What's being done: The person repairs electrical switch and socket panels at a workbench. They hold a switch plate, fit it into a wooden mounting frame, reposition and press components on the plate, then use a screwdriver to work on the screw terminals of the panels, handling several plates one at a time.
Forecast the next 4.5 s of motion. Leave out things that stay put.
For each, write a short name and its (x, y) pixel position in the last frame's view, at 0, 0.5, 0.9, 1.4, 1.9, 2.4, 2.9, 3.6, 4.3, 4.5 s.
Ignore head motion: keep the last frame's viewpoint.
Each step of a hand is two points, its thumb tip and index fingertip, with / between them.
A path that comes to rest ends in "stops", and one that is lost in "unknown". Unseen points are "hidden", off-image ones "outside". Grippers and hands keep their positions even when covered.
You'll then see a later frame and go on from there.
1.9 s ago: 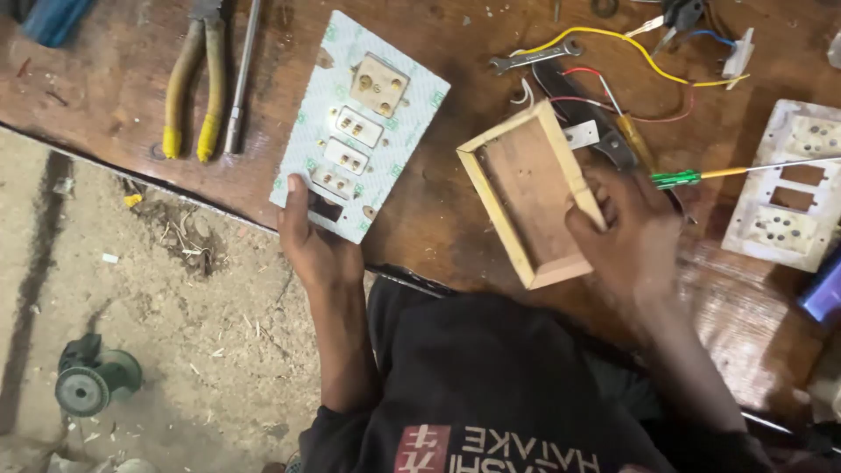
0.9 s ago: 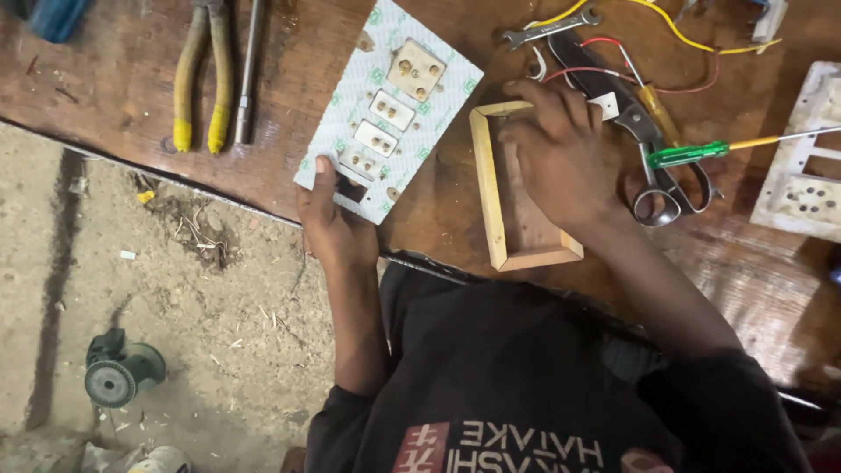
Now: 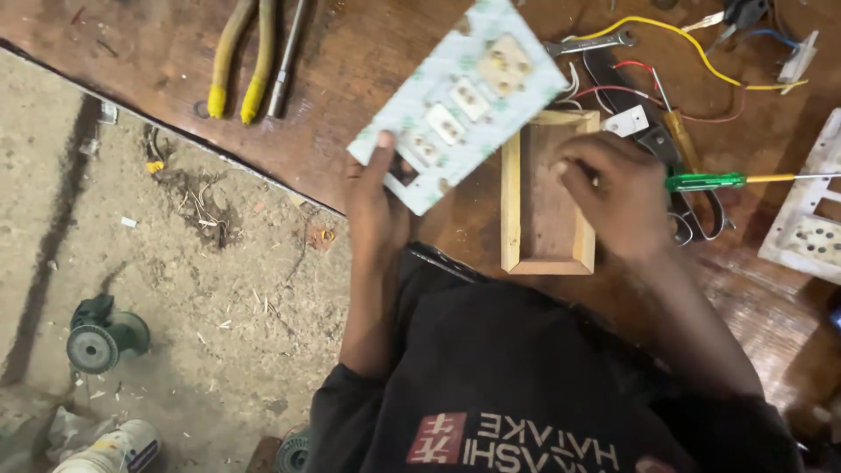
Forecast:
white switch plate with green-printed back: (457, 108) (644, 247) (633, 238) (628, 231) (633, 231) (615, 238) (600, 242) (584, 208) (442, 109) (489, 130)
left hand: (386, 137)/(395, 139) (570, 198)/(572, 189) (560, 194)/(562, 187) (559, 195)/(556, 190) (557, 191)/(547, 179) (552, 204)/(532, 192) (559, 216)/(537, 207) (526, 189)/(517, 176) (376, 134)/(347, 122) (417, 145)/(402, 136)
right hand: (566, 168)/(560, 159) (627, 189)/(609, 175) (603, 204)/(578, 189) (601, 192)/(577, 181) (622, 207)/(565, 174) (731, 227)/(624, 179) (604, 226)/(575, 185) (600, 184)/(600, 134) (547, 192)/(548, 181) (534, 186)/(537, 185)

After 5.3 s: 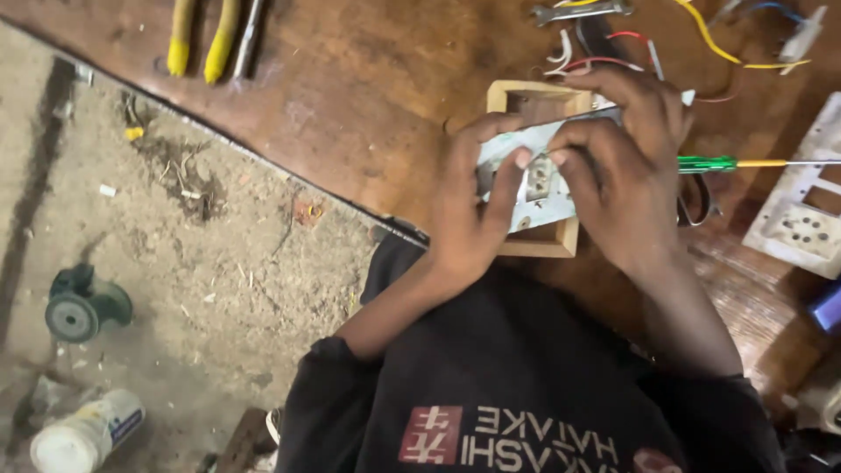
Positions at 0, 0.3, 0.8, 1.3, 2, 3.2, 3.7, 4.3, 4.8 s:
white switch plate with green-printed back: (576, 164) (569, 162) (573, 153) (579, 159) (578, 162) (582, 174) (570, 172) (571, 182) (569, 179)
left hand: (521, 155)/(510, 122) (517, 153)/(506, 121) (515, 157)/(504, 128) (516, 142)/(503, 119) (510, 139)/(499, 114) (525, 146)/(517, 119) (516, 147)/(505, 116) (526, 149)/(514, 123) (525, 151)/(516, 124)
right hand: (552, 155)/(559, 146) (554, 157)/(561, 153) (549, 158)/(556, 155) (569, 152)/(560, 144) (590, 156)/(561, 133) (588, 168)/(560, 149) (560, 162)/(551, 147) (556, 169)/(554, 157) (557, 162)/(561, 152)

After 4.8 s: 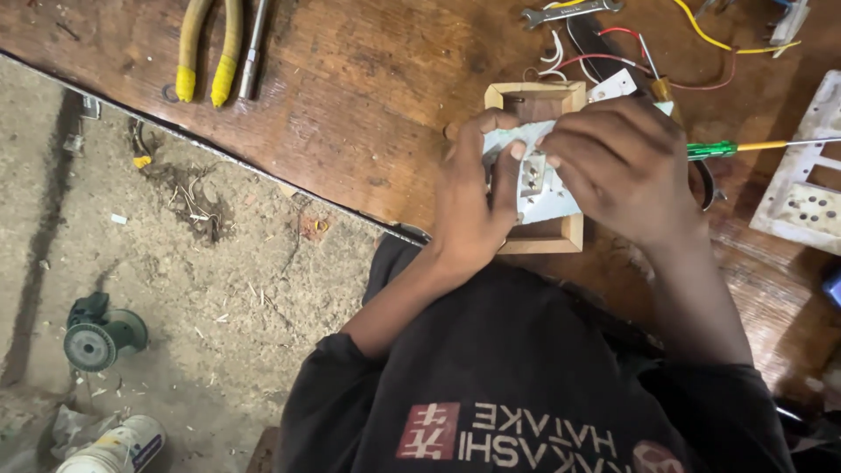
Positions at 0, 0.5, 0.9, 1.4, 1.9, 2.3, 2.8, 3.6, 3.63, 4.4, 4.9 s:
white switch plate with green-printed back: (559, 171) (554, 175) (555, 172) (557, 167) (565, 153) (567, 167) (553, 181) (561, 159) (561, 159) (564, 169) (561, 178)
left hand: (515, 146)/(504, 121) (514, 150)/(506, 123) (510, 149)/(502, 125) (513, 150)/(505, 122) (518, 149)/(512, 121) (516, 150)/(508, 126) (521, 155)/(514, 125) (513, 147)/(503, 124) (513, 146)/(503, 123) (514, 142)/(491, 113) (536, 170)/(516, 135)
right hand: (547, 156)/(549, 145) (553, 156)/(542, 151) (544, 167)/(547, 150) (545, 154)/(546, 144) (551, 147)/(544, 144) (552, 157)/(551, 141) (566, 164)/(544, 149) (540, 155)/(550, 141) (543, 156)/(549, 142) (570, 146)/(581, 120) (580, 161)/(586, 146)

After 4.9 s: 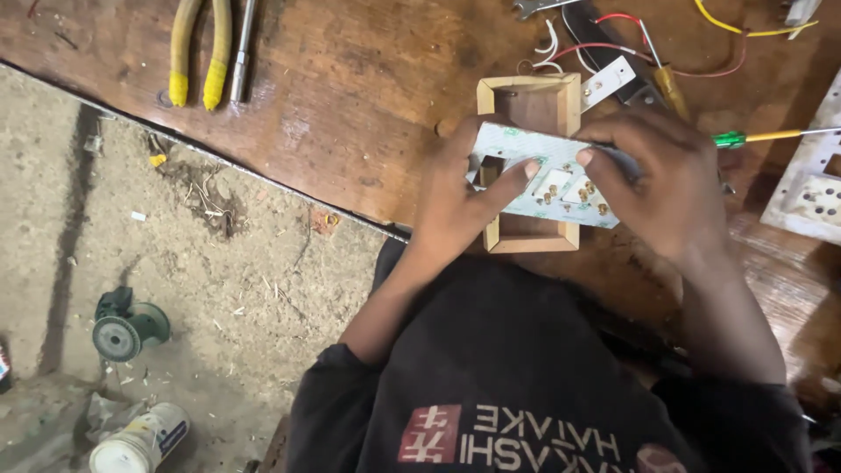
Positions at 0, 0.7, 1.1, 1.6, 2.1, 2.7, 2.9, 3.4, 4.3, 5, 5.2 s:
white switch plate with green-printed back: (559, 175) (556, 184) (592, 161) (585, 181) (370, 110) (397, 118) (394, 121) (459, 116) (453, 117) (487, 154) (476, 154)
left hand: (532, 167)/(511, 131) (523, 190)/(518, 131) (509, 192)/(518, 178) (504, 193)/(480, 130) (365, 151)/(350, 110) (368, 159)/(362, 114) (378, 157)/(376, 110) (438, 169)/(428, 111) (441, 160)/(419, 105) (433, 161)/(447, 111) (440, 158)/(454, 107)
right hand: (579, 157)/(584, 141) (583, 171)/(590, 163) (590, 198)/(596, 199) (669, 193)/(675, 179) (631, 116)/(622, 96) (547, 117)/(528, 105) (553, 116)/(542, 104) (541, 134)/(542, 120) (534, 145)/(533, 136) (609, 127)/(609, 111) (674, 108)/(687, 70)

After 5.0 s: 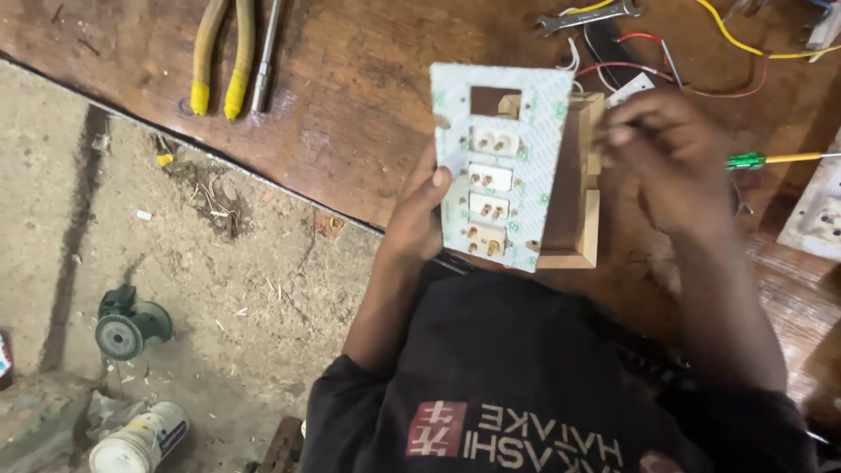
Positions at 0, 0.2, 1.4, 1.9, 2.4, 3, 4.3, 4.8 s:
white switch plate with green-printed back: (497, 164) (486, 164) (542, 200) (548, 202) (550, 218) (544, 218) (545, 199) (547, 191)
small white switch module: (631, 91) (631, 91) (558, 154) (569, 158) (565, 181) (546, 180) (546, 134) (543, 130)
left hand: (444, 170)/(458, 122) (450, 168)/(465, 118) (525, 166)/(539, 128) (530, 169)/(542, 139) (543, 190)/(544, 133) (552, 197)/(553, 162) (542, 153)/(554, 130) (541, 151)/(550, 126)
right hand: (619, 139)/(619, 124) (684, 122)/(698, 85) (589, 179)/(586, 137) (619, 159)/(604, 133) (624, 179)/(602, 159) (627, 154)/(617, 103) (634, 125)/(588, 128) (691, 129)/(677, 114)

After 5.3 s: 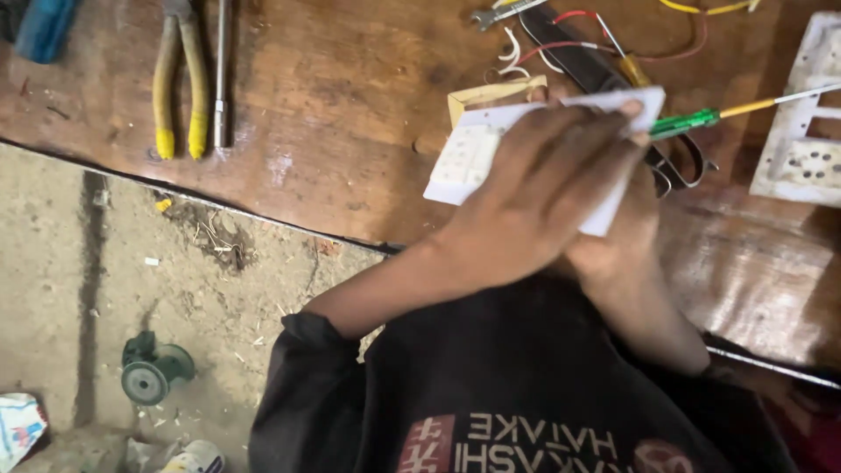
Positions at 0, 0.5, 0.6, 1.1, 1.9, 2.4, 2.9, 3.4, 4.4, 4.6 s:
white switch plate with green-printed back: (541, 160) (503, 173) (523, 196) (529, 207) (534, 210) (536, 208) (538, 213) (535, 207) stops
small white switch module: (488, 119) (485, 118) (513, 139) (530, 154) (534, 160) (537, 162) (540, 167) (537, 163) stops
left hand: (618, 157)/(631, 133) (486, 148)/(484, 80) (511, 165)/(512, 99) (521, 171)/(528, 136) (520, 179)/(530, 149) (528, 180)/(528, 145) (529, 183)/(539, 146) (535, 183)/(531, 153) (543, 182)/(522, 155) (541, 180)/(521, 149)
right hand: (570, 163)/(591, 135) (695, 94)/(682, 74) (688, 97)/(673, 89) (592, 132)/(581, 118) (583, 150)/(585, 130) (582, 153)/(582, 137) (584, 170)/(576, 152) (579, 158)/(572, 139) (567, 169)/(558, 159) (567, 168)/(558, 150)

